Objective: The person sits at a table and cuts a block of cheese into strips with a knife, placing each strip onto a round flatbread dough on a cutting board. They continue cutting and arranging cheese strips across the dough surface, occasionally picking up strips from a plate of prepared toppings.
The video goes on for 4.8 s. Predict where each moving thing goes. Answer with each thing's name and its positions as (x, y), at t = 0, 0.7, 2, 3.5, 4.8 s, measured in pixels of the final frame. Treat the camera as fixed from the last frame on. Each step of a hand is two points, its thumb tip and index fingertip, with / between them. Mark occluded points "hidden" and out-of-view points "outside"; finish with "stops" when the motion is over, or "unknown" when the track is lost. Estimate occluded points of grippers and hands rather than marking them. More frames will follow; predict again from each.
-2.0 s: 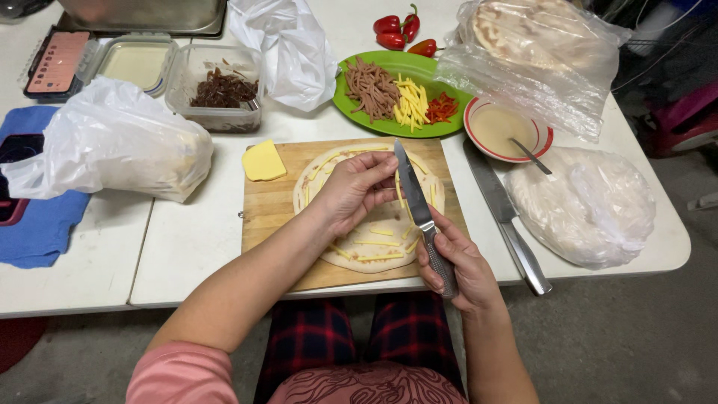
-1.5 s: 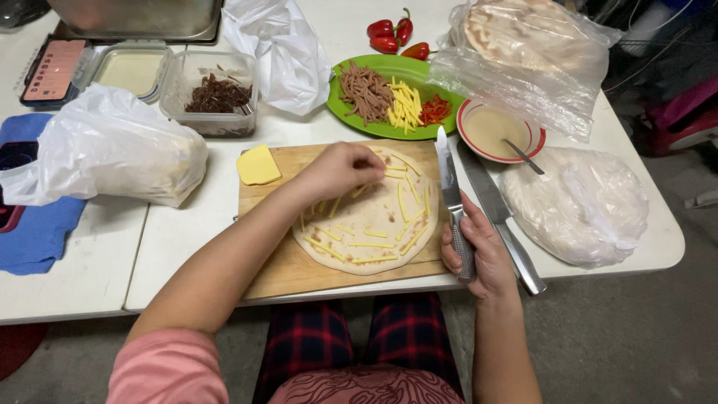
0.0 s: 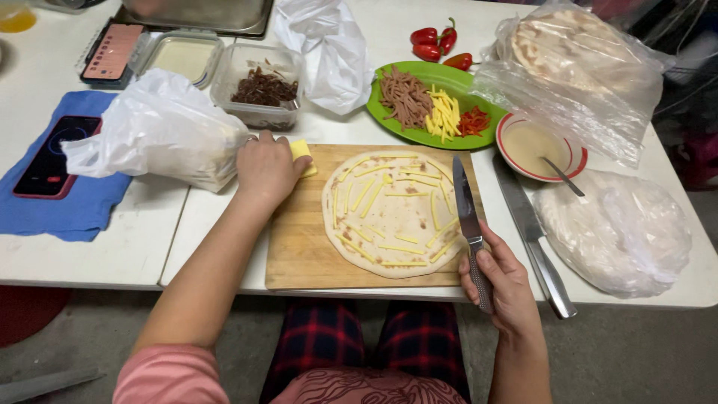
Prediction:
small steel knife with textured handle: (472, 233) (451, 229) (339, 274) (344, 266) (413, 236)
flat yellow cheese block: (296, 158) (299, 167) (294, 249) (285, 242) (301, 243)
left hand: (313, 163)/(286, 153) (309, 171)/(290, 150) (325, 275)/(307, 237) (320, 265)/(297, 224) (385, 194)/(394, 179)
right hand: (481, 253)/(476, 222) (461, 251)/(455, 218) (352, 324)/(346, 271) (360, 296)/(354, 252) (420, 272)/(419, 234)

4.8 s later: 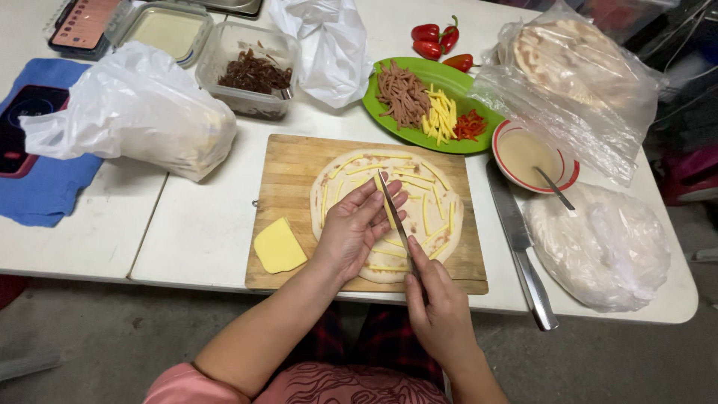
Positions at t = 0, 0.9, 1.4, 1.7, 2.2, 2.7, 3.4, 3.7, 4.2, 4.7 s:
small steel knife with textured handle: (404, 239) (431, 242) (465, 231) (464, 232) (444, 242) (468, 235) (479, 232) (479, 231) stops
left hand: (377, 194)/(387, 178) (386, 185)/(396, 176) (392, 203)/(396, 197) (397, 203)/(401, 203) (416, 185)/(432, 179) (393, 210)/(396, 202) (322, 156)/(334, 147) (286, 172)/(283, 168) (344, 188)/(339, 184) (398, 226)/(400, 223)
right hand: (409, 276)/(410, 238) (430, 269)/(436, 234) (462, 255)/(474, 219) (461, 256)/(472, 221) (460, 277)/(452, 232) (474, 259)/(475, 221) (485, 257)/(486, 219) (485, 257)/(486, 218) (484, 256)/(486, 218) (480, 254)/(482, 217)

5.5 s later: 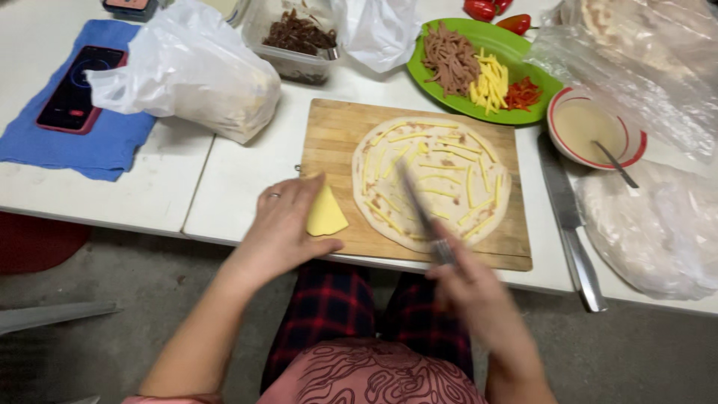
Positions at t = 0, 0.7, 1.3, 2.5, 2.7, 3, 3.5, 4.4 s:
small steel knife with textured handle: (432, 230) (360, 235) (359, 241) (415, 231) (435, 232) (454, 234) (470, 223) (468, 217)
thin yellow cheese strip: hidden hidden (343, 216) hidden hidden hidden (433, 176) (445, 172)
left hand: (338, 244)/(319, 174) (349, 239)/(329, 198) (347, 245)/(329, 201) (359, 203)/(354, 165) (394, 181)/(410, 166) (420, 176)/(429, 172) (424, 172)/(435, 161) (441, 169)/(451, 154)
right hand: (446, 267)/(446, 221) (375, 284)/(370, 230) (374, 295)/(367, 236) (423, 266)/(419, 221) (447, 267)/(440, 220) (467, 267)/(460, 220) (471, 259)/(477, 213) (469, 250)/(471, 208)

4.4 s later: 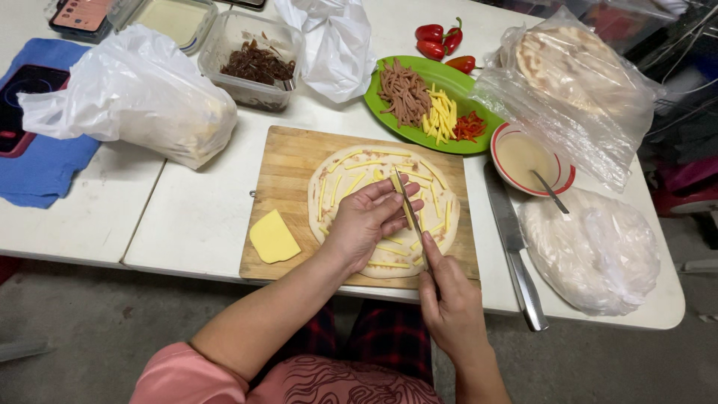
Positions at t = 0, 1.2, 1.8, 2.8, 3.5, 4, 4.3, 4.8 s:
small steel knife with textured handle: (423, 242) (422, 233) (413, 245) (470, 224) (420, 233) (457, 227) (459, 227) (372, 264)
thin yellow cheese strip: (402, 199) (396, 201) (380, 207) (370, 164) (366, 166) stops
thin yellow cheese strip: hidden (409, 199) (392, 209) hidden (379, 195) (345, 178) (348, 184) (336, 184)
left hand: (398, 196)/(408, 181) (390, 193)/(402, 183) (380, 191)/(386, 189) (362, 165)/(366, 157) (374, 180)/(385, 170) (342, 176)/(343, 172) (348, 174)/(353, 167) (295, 265)/(268, 205)
right hand: (425, 274)/(426, 234) (425, 268)/(426, 228) (430, 268)/(415, 226) (479, 246)/(474, 206) (421, 263)/(430, 222) (455, 252)/(465, 215) (458, 254)/(468, 216) (385, 291)/(381, 246)

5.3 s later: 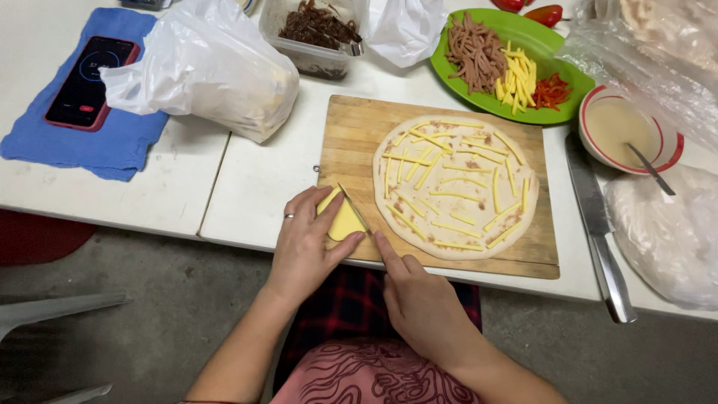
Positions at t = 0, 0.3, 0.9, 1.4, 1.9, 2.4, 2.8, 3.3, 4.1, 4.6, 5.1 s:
small steel knife with textured handle: (374, 236) (377, 239) (377, 238) (454, 232) (495, 227) (481, 220) (482, 218) (481, 212) (474, 231) (471, 234) (476, 240)
thin yellow cheese strip: hidden hidden (358, 210) (405, 192) (449, 174) (455, 175) (457, 170) (459, 169) (445, 182) (434, 182) (431, 190)
left hand: (359, 236)/(338, 196) (364, 238)/(343, 197) (364, 239)/(343, 198) (403, 182)/(410, 157) (442, 168)/(455, 160) (451, 169)/(461, 155) (455, 167)/(464, 149) (451, 167)/(461, 150) (443, 168)/(452, 160) (440, 163)/(444, 154) (440, 171)/(448, 166)
right hand: (388, 284)/(382, 232) (389, 291)/(385, 234) (390, 287)/(379, 230) (464, 264)/(459, 217) (495, 259)/(499, 212) (483, 259)/(489, 214) (483, 256)/(487, 212) (482, 250)/(485, 208) (485, 259)/(480, 216) (479, 261)/(478, 218) (495, 262)/(475, 220)

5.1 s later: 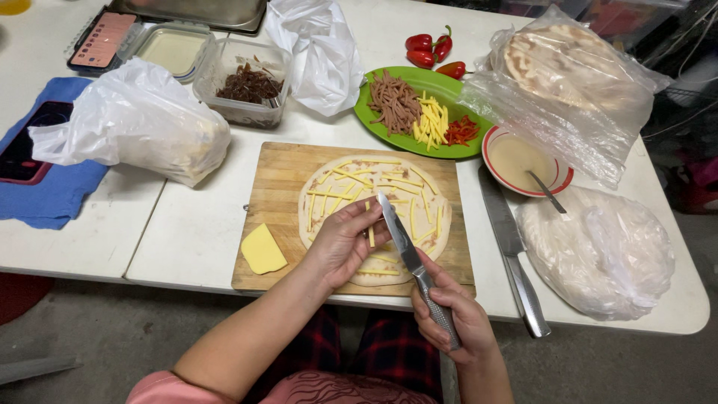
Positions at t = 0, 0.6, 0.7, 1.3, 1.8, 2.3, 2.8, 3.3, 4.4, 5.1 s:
small steel knife with textured handle: (416, 269) (469, 233) (468, 232) (472, 233) (473, 233) (470, 232) (468, 233) (435, 243) (426, 233) (457, 231)
thin yellow cheese strip: (370, 224) (357, 133) (362, 130) (376, 151) (387, 167) (388, 160) (390, 142) (377, 165) (377, 165) hidden
thin yellow cheese strip: hidden hidden hidden hidden hidden hidden hidden (389, 180) (413, 192) (401, 164)
left hand: (376, 207)/(385, 202) (368, 144)/(370, 137) (368, 138)/(373, 129) (371, 144)/(378, 137) (381, 171)/(390, 162) (395, 168)/(396, 162) (380, 160)/(391, 156) (391, 176)/(401, 168) (410, 187)/(421, 175) (404, 170)/(395, 161)
right hand: (434, 290)/(415, 251) (480, 257)/(470, 218) (481, 255)/(471, 216) (486, 255)/(473, 217) (486, 256)/(473, 217) (483, 253)/(470, 215) (483, 254)/(469, 216) (436, 269)/(443, 227) (424, 265)/(432, 228) (451, 256)/(466, 219)

